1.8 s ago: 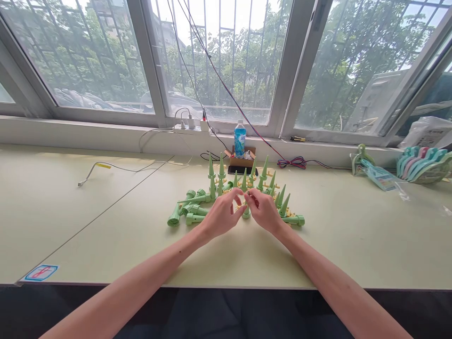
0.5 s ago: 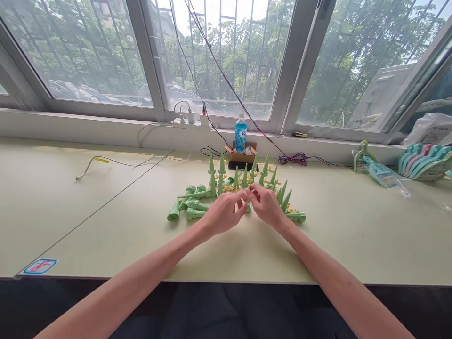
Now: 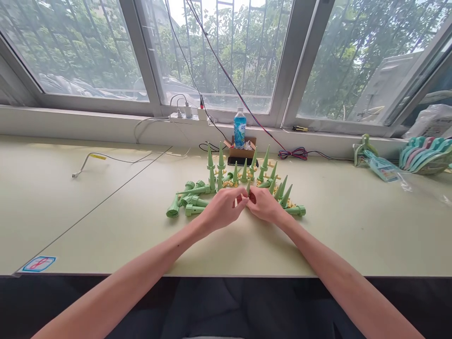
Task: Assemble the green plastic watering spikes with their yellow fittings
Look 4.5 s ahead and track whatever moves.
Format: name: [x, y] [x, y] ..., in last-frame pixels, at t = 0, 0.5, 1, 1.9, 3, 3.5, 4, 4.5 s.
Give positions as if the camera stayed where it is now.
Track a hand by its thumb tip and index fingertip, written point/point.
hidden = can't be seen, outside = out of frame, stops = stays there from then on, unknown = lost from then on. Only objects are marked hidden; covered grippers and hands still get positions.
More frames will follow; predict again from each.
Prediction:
left hand: [247, 200]/[248, 203] [244, 195]/[244, 200] [231, 178]/[229, 180] [230, 183]/[229, 186] [232, 184]/[231, 187] stops
right hand: [248, 199]/[252, 201] [243, 198]/[248, 202] [255, 181]/[253, 182] [254, 195]/[248, 197] [255, 199]/[250, 199] [248, 192]/[251, 188] [253, 195]/[250, 195] [257, 195]/[250, 196]

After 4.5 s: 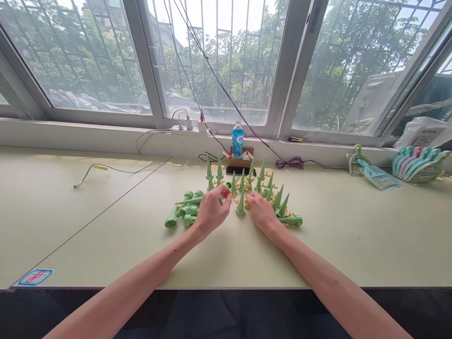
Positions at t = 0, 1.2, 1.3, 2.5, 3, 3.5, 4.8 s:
green plastic watering spike: [264, 193] hidden hidden [263, 193] [267, 187] [252, 175] [231, 202]
small yellow fitting: hidden [251, 183] [247, 188] hidden hidden [221, 220] [244, 194]
left hand: [233, 195]/[232, 198] [239, 212]/[244, 211] [238, 211]/[243, 216] [256, 202]/[257, 201] [260, 192]/[258, 198] [241, 178]/[243, 182] [237, 202]/[225, 207]
right hand: [255, 204]/[249, 205] [254, 191]/[249, 185] [248, 199]/[243, 191] [226, 234]/[224, 236] [225, 236]/[222, 235] [228, 228]/[228, 232] [248, 198]/[244, 198]

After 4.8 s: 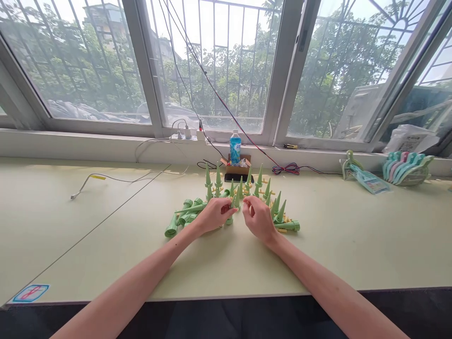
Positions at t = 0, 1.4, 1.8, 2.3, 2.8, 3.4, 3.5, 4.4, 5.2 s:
small yellow fitting: [243, 202] [239, 209] [239, 210] [238, 208] [237, 206] stops
left hand: [236, 209]/[224, 214] [234, 208]/[234, 212] [236, 213]/[232, 217] [235, 210]/[229, 215] [233, 206]/[229, 212] [233, 205]/[229, 210] [233, 205]/[229, 210] [234, 204]/[233, 209] [235, 203]/[234, 207]

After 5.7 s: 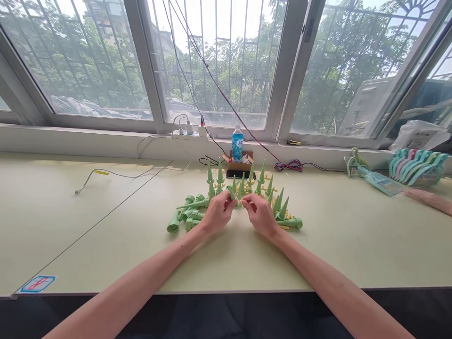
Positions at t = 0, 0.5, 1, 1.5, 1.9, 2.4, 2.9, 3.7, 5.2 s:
green plastic watering spike: [234, 198] [234, 198] [235, 198] [236, 200] [235, 200] [237, 201] [239, 200] [239, 211] [240, 201]
left hand: [236, 200]/[235, 205] [237, 203]/[234, 207] [238, 205]/[234, 207] [239, 207]/[239, 207] [242, 204]/[239, 200] [241, 208]/[240, 206] [234, 193]/[234, 197] [243, 205]/[241, 201] [237, 193]/[240, 216]
right hand: [244, 201]/[242, 204] [244, 202]/[243, 206] [244, 202]/[244, 208] [246, 199]/[248, 212] [244, 200]/[246, 211] [245, 200]/[250, 215] [248, 196]/[250, 210] stops

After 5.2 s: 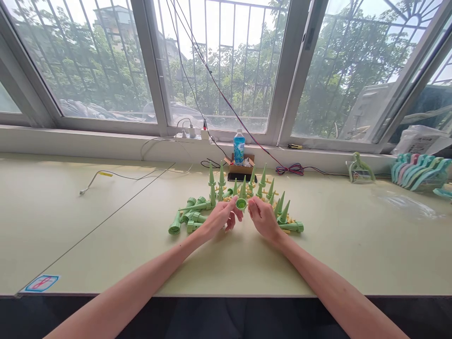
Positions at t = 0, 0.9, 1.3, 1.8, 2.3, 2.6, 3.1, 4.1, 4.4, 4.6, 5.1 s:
left hand: [239, 196]/[241, 219] [246, 209]/[243, 208] [245, 210]/[246, 207] [239, 198]/[237, 220] [246, 206]/[239, 217] [249, 213]/[241, 211] [246, 210]/[241, 204] [242, 200]/[241, 217] [246, 208]/[242, 213] [247, 210]/[243, 213] [240, 199]/[239, 206]

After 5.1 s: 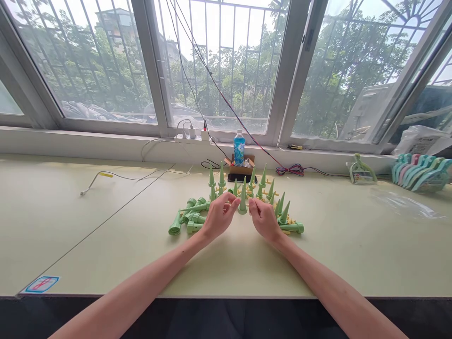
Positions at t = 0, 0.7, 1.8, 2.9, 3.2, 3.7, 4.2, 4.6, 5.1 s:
green plastic watering spike: [243, 202] [244, 204] [242, 205] [243, 206] [244, 203] [244, 202] [243, 200] [243, 205] [245, 213]
left hand: [240, 199]/[239, 206] [242, 201]/[243, 221] [246, 210]/[241, 201] [242, 202]/[243, 213] [246, 210]/[245, 208] [246, 210]/[246, 206] [240, 198]/[238, 224] [242, 200]/[245, 218] [246, 211]/[241, 209]

